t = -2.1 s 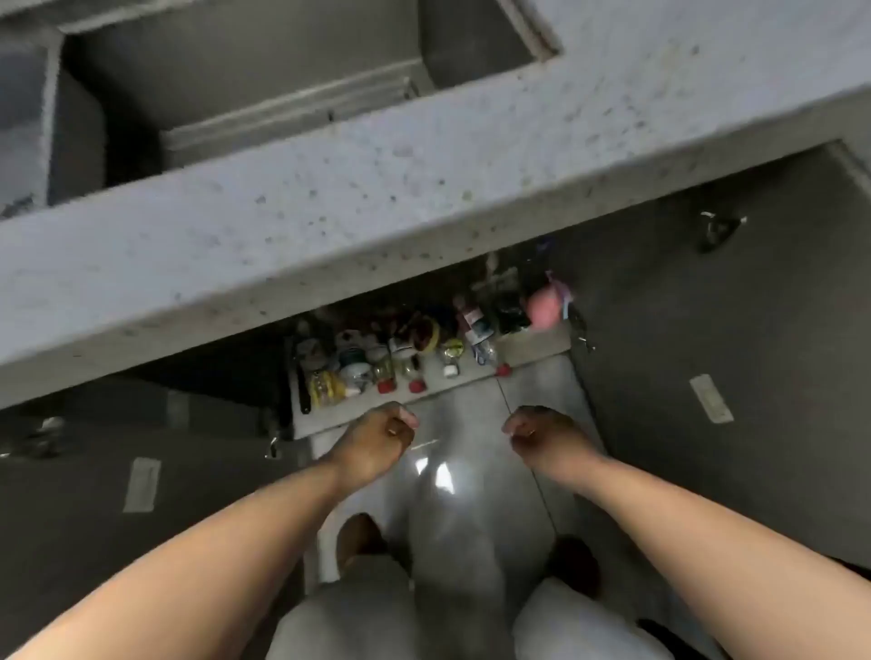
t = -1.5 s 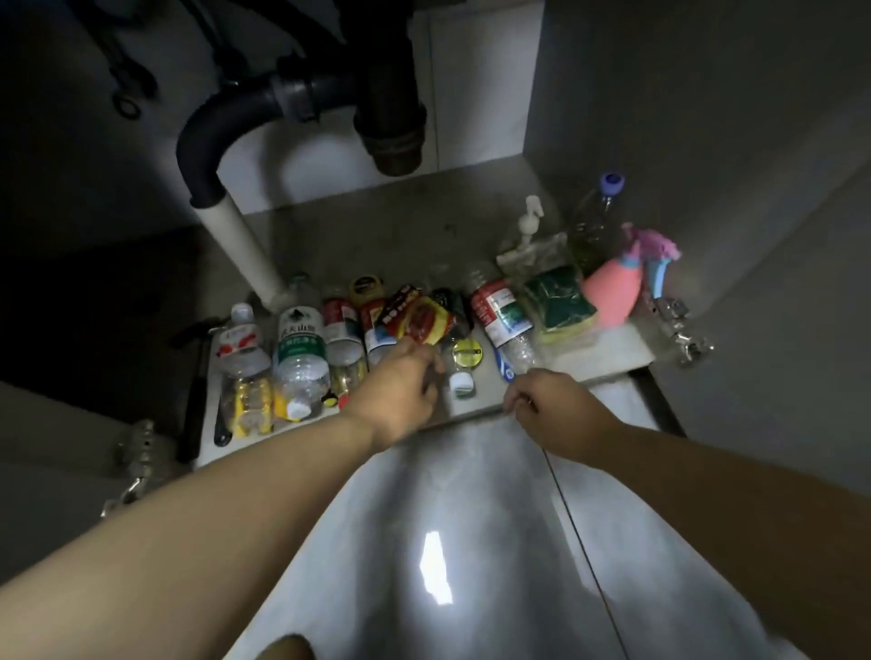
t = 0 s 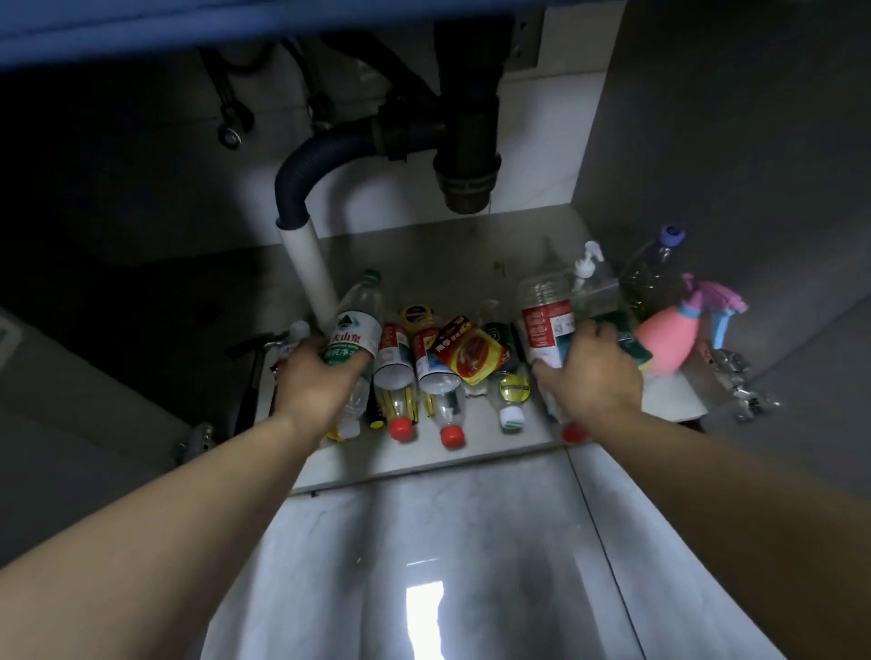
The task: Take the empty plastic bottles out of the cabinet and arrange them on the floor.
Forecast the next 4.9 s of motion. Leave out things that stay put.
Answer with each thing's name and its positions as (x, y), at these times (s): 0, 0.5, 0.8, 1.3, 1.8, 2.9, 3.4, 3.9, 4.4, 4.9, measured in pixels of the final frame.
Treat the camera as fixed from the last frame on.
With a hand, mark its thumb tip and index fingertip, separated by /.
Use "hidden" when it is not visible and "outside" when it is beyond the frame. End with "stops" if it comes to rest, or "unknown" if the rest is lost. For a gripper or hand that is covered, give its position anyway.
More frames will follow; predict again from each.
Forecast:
red-label bottle with red cap: (553, 347) (762, 511) (730, 558) (665, 494) (682, 485) (719, 480) stops
green-and-white-label bottle with green cap: (352, 340) (530, 452) (580, 519) (588, 535) (578, 543) (595, 537) (670, 477) (673, 469) (689, 494) (689, 494)
red and yellow package: (470, 351) (470, 351) (470, 351) (470, 351) (470, 351) (470, 351) (470, 351) (470, 351) (470, 351) (452, 344)
left hand: (367, 348)/(351, 346) (515, 460)/(515, 422) (544, 499)/(537, 466) (561, 516)/(551, 494) (560, 516)/(535, 495) (573, 497)/(555, 496) (555, 521)/(551, 525) (556, 516)/(554, 521) (521, 486)/(535, 483) (386, 400)/(377, 367)
right hand: (535, 361)/(580, 336) (738, 514)/(742, 470) (703, 562)/(748, 520) (676, 528)/(681, 482) (691, 566)/(663, 502) (596, 589)/(603, 522) (680, 555)/(659, 481) (693, 551)/(675, 481) (597, 508)/(582, 493) (454, 362)/(462, 326)

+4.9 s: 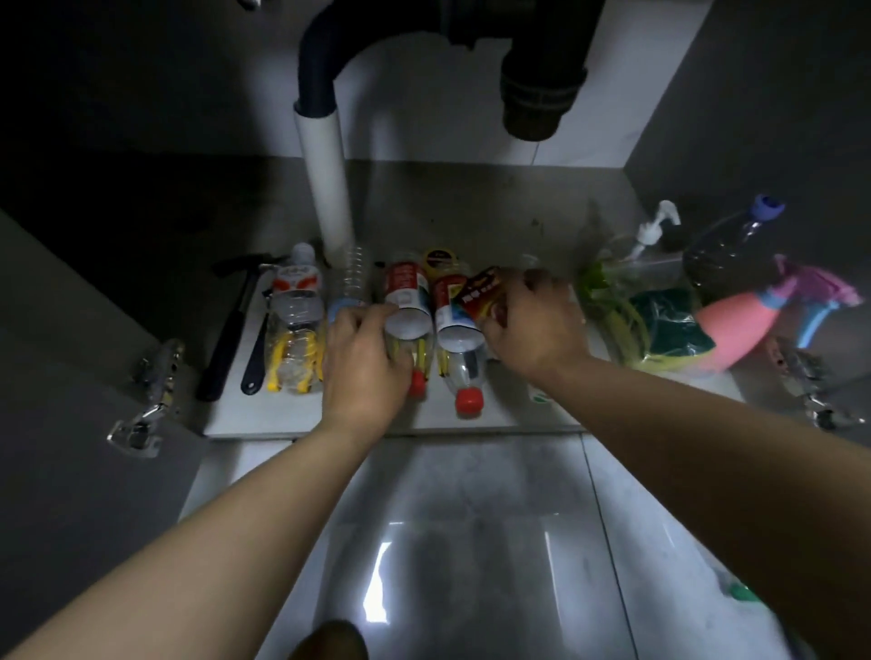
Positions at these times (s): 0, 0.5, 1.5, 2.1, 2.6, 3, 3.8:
red-label bottle with red cap: (408, 313) (409, 309) (654, 519) (665, 492) (668, 493) (670, 486) (667, 483)
red and yellow package: (486, 295) (543, 290) (726, 524) (720, 520) (706, 502) (726, 475) (726, 465)
left hand: (401, 348)/(394, 307) (439, 308)/(408, 283) (692, 558)/(642, 508) (684, 526)/(651, 485) (678, 524)/(670, 484) (675, 529)/(664, 483) (560, 416)/(570, 420)
right hand: (487, 316)/(502, 275) (543, 317)/(558, 276) (751, 566)/(757, 527) (733, 549)/(766, 526) (709, 563)/(737, 519) (704, 549)/(729, 498) (641, 461)/(626, 426)

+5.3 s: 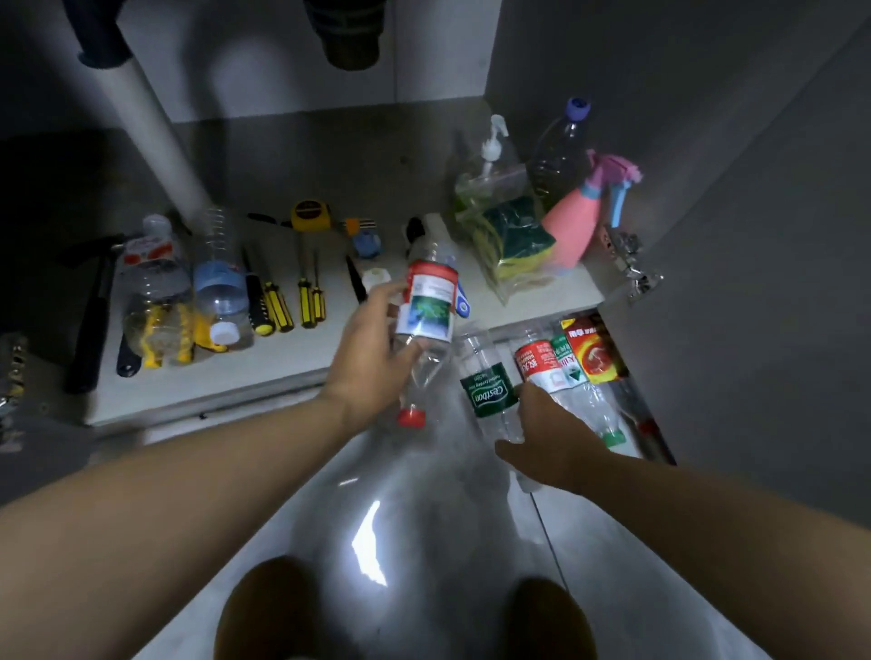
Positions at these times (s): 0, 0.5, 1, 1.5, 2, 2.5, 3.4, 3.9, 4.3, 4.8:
red-label bottle with red cap: (426, 320) (457, 421) (470, 399) (476, 397) (467, 389) stops
dark-green-label bottle with white cap: (491, 397) (511, 394) (508, 386) (507, 382) stops
blue-label clear bottle: (219, 279) (219, 279) (219, 279) (219, 279) (219, 279) (219, 279) (237, 253) (434, 443) (439, 426) (431, 425)
white-and-red-label bottle with white cap: (157, 283) (157, 283) (157, 283) (157, 283) (157, 283) (118, 254) (135, 235) (354, 381) (384, 440) (389, 445)
left hand: (428, 343)/(412, 285) (457, 431)/(449, 397) (465, 418)/(449, 393) (463, 426)/(473, 386) (399, 378)/(414, 376) (149, 275)/(99, 249) (139, 287)/(72, 250) (352, 417)/(333, 362) (356, 461)/(369, 401) (356, 456)/(387, 399)
right hand: (493, 444)/(508, 404) (506, 429)/(535, 387) (511, 447)/(504, 398) (510, 445)/(507, 390) (476, 419)/(452, 376) (269, 327)/(261, 295) (221, 300)/(258, 268) (435, 495)/(439, 434) (428, 468)/(449, 411) (432, 459)/(445, 403)

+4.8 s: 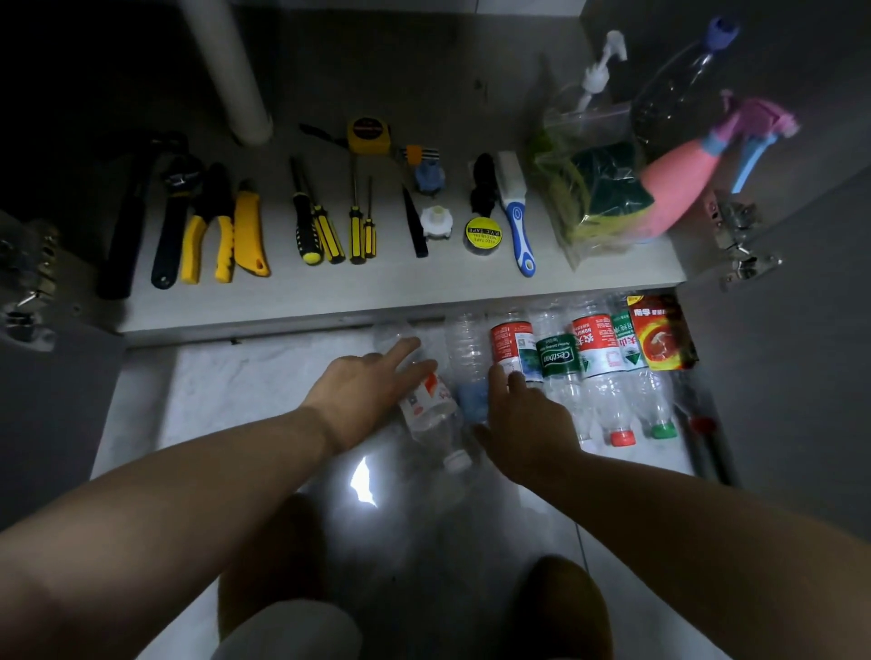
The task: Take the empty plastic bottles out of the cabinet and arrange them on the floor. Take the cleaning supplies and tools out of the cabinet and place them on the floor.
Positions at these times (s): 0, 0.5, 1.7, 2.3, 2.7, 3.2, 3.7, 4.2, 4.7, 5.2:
pink spray bottle: (679, 182) (679, 182) (679, 182) (679, 182) (689, 179) (704, 174) (549, 212) (456, 184) (472, 174) (456, 325)
pump bottle of green soap: (574, 116) (574, 116) (574, 116) (574, 116) (574, 116) (574, 116) (574, 116) (572, 114) (598, 57) (603, 337)
left hand: (391, 407)/(432, 354) (418, 412)/(442, 365) (422, 398)/(449, 356) (436, 269)/(449, 262) (516, 222)/(534, 218) (579, 218)/(601, 200) (601, 203)/(561, 163) (488, 141)/(457, 126) (513, 143)/(478, 121) (489, 339)/(481, 265)
right hand: (471, 424)/(492, 367) (477, 444)/(466, 381) (496, 423)/(479, 368) (528, 267)/(526, 231) (677, 149)/(718, 100) (809, 83)/(815, 52) (650, 39)/(636, 85) (602, 56)/(604, 22) outside (705, 275)/(691, 272)

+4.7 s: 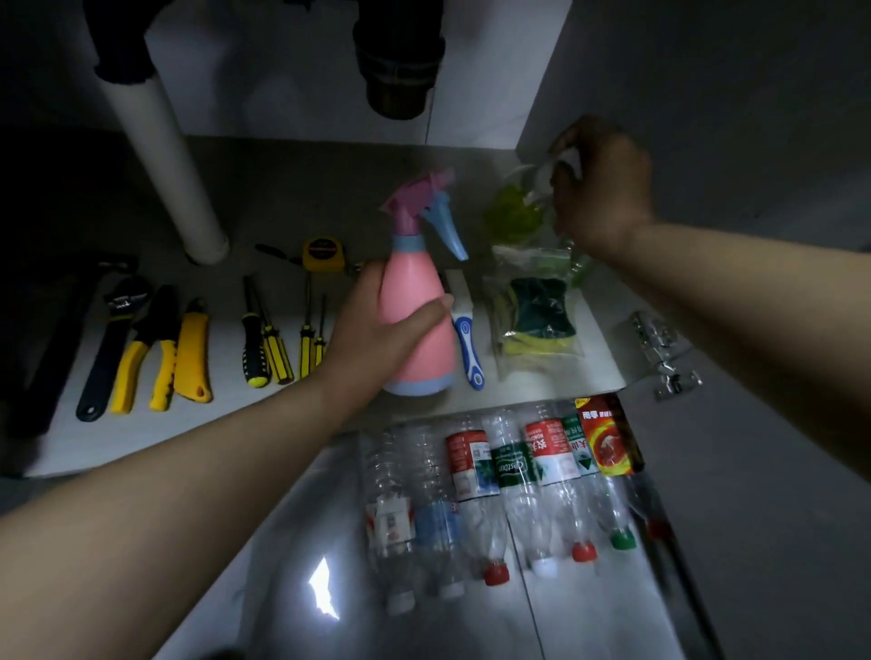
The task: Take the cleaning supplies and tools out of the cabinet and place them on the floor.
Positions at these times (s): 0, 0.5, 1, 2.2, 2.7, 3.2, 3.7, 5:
pink spray bottle: (415, 310) (401, 473) (391, 505) (334, 473) (337, 485) stops
pump bottle of green soap: (524, 204) (563, 489) (653, 648) (655, 636) stops
purple-capped bottle with green liquid: (602, 232) (602, 232) (602, 232) (602, 232) (602, 232) (602, 232) (593, 240) (593, 510)
left hand: (448, 294)/(417, 269) (430, 488)/(422, 408) (406, 517)/(401, 455) (345, 491)/(338, 455) (290, 474)/(278, 432) (467, 363)/(480, 347) (462, 387)/(475, 360) (492, 407)/(496, 378)
right hand: (573, 160)/(558, 149) (624, 430)/(611, 427) (693, 639)/(678, 632) (480, 503)/(474, 501) (486, 510)/(487, 520) (579, 322)/(579, 294) (605, 221)/(613, 188) (610, 473)/(636, 461)

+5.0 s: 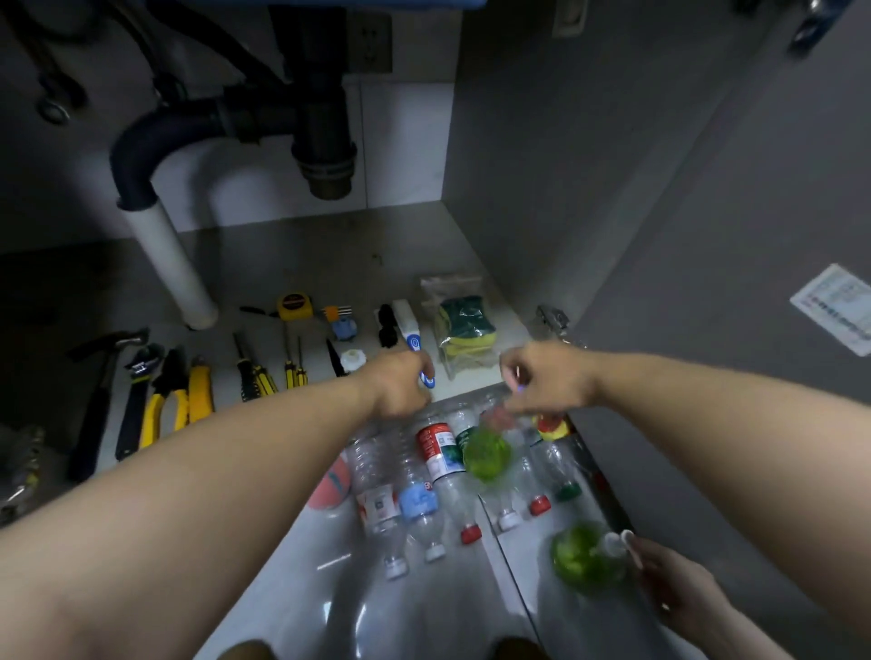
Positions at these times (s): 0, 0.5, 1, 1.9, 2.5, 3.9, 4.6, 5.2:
purple-capped bottle with green liquid: (495, 435) (529, 547) (533, 537) (533, 537) (533, 537) (533, 537) (533, 537) (547, 552)
clear bag of sponges: (461, 323) (461, 323) (461, 323) (461, 323) (461, 330) (317, 561) (333, 566) hidden
left hand: (428, 387)/(431, 368) (445, 424)/(446, 410) (421, 400)/(425, 393) (320, 373)/(315, 355) (383, 363)/(389, 342) (326, 563)/(319, 570) (345, 547)/(298, 596) (563, 560)/(567, 511)
right hand: (505, 410)/(519, 397) (546, 541)/(554, 529) (523, 484)/(533, 469) (410, 364)/(401, 321) (450, 345)/(464, 350) (379, 562)/(384, 561) (475, 476)/(477, 480) (634, 548)/(636, 551)

